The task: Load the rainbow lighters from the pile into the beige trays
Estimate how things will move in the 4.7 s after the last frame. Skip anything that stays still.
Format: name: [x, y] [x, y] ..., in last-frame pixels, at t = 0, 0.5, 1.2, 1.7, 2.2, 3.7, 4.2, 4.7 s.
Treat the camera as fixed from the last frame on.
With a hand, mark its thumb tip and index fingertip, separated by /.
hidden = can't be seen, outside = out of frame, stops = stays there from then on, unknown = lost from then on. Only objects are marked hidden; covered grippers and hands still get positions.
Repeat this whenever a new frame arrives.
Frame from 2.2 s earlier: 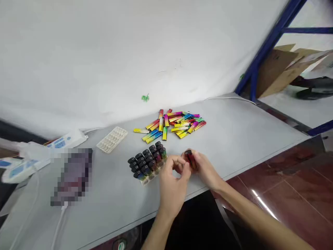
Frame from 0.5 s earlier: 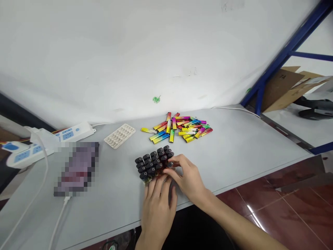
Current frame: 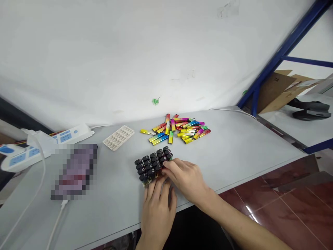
magenta rainbow lighter with black cap: hidden [201, 131] [206, 141] [204, 140] [213, 145] [177, 163] [172, 164] [170, 162]
right hand: [166, 171]/[165, 171] [196, 131]/[203, 129] [205, 143]/[203, 136] [202, 140]/[200, 139] [214, 136]/[212, 151] [177, 167]/[174, 160] [174, 167]/[174, 162] [193, 136]/[192, 133]

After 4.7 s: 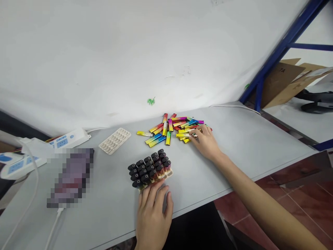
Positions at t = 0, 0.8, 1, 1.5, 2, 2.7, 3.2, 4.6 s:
green-yellow rainbow lighter: hidden [196, 138] [198, 140] [198, 143] [198, 144] [196, 145] [194, 145] [197, 144]
left hand: [167, 193]/[170, 189] [165, 191]/[169, 187] [165, 191]/[169, 186] [165, 192]/[168, 187] [196, 155]/[193, 155] [198, 146]/[194, 149] [196, 146]/[193, 150] [133, 208]/[147, 200]
right hand: [191, 136]/[190, 133] [207, 124]/[197, 131] [204, 126]/[196, 133] [197, 129]/[190, 139] [198, 133]/[186, 139] [200, 136]/[184, 146] [197, 138]/[184, 148] [201, 134]/[191, 143]

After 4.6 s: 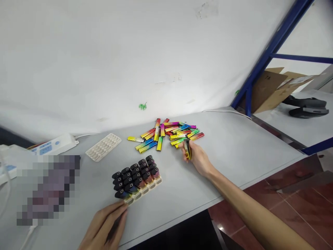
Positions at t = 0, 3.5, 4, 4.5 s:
green-yellow rainbow lighter: [187, 150] [174, 149] stops
right hand: [191, 140]/[182, 149] [187, 152]/[185, 152] [192, 154]/[188, 154] [193, 160]/[187, 157]

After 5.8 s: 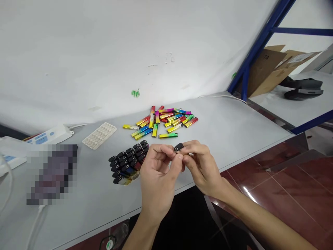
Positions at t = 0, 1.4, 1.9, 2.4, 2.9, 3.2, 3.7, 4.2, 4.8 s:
green-yellow rainbow lighter: [168, 135] [168, 135] [168, 135] [168, 135] [168, 135] [168, 135] [167, 136] [173, 126] [177, 135]
gold rainbow lighter with black cap: [179, 149] [187, 142] [186, 143] [166, 157] [131, 178] [126, 181] [129, 175] stops
left hand: [181, 154]/[172, 156] [147, 199]/[154, 193] [128, 187]/[103, 169] [133, 178]/[112, 158] [133, 180]/[115, 161] [133, 181]/[116, 162] [132, 179]/[114, 163] stops
right hand: [185, 160]/[183, 152] [185, 135]/[187, 149] [183, 136]/[185, 149] [165, 154]/[163, 156] [133, 180]/[126, 175] [132, 184]/[125, 179] [170, 140]/[169, 134] [173, 130]/[173, 126] [176, 130]/[170, 132]

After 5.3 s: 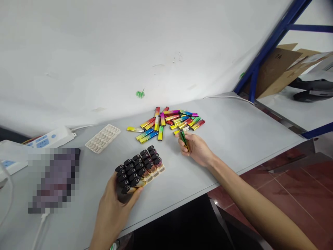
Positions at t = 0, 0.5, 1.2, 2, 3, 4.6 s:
green-yellow rainbow lighter: [185, 140] [179, 143] [183, 146] [182, 144] [181, 143] [191, 143]
left hand: [138, 184]/[122, 168] [171, 165]/[171, 168] [183, 146]/[183, 147] [183, 145]/[182, 145] [181, 146]/[175, 144] unknown
right hand: [184, 137]/[177, 136] [183, 143]/[174, 138] [185, 147]/[178, 148] [185, 145]/[177, 144] [183, 146]/[176, 145] [191, 130]/[192, 149]

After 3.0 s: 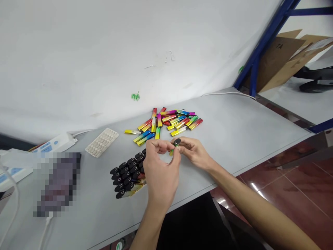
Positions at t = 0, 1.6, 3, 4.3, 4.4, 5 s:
green-yellow rainbow lighter: [175, 146] [188, 144] [144, 184] [135, 178] stops
metallic rainbow lighter with black cap: hidden hidden hidden [176, 145] [174, 149] [169, 145]
right hand: [176, 148]/[170, 147] [186, 132]/[187, 150] [143, 192]/[142, 181] [174, 148]/[173, 142] [170, 149]/[169, 145] [169, 145]/[162, 142]

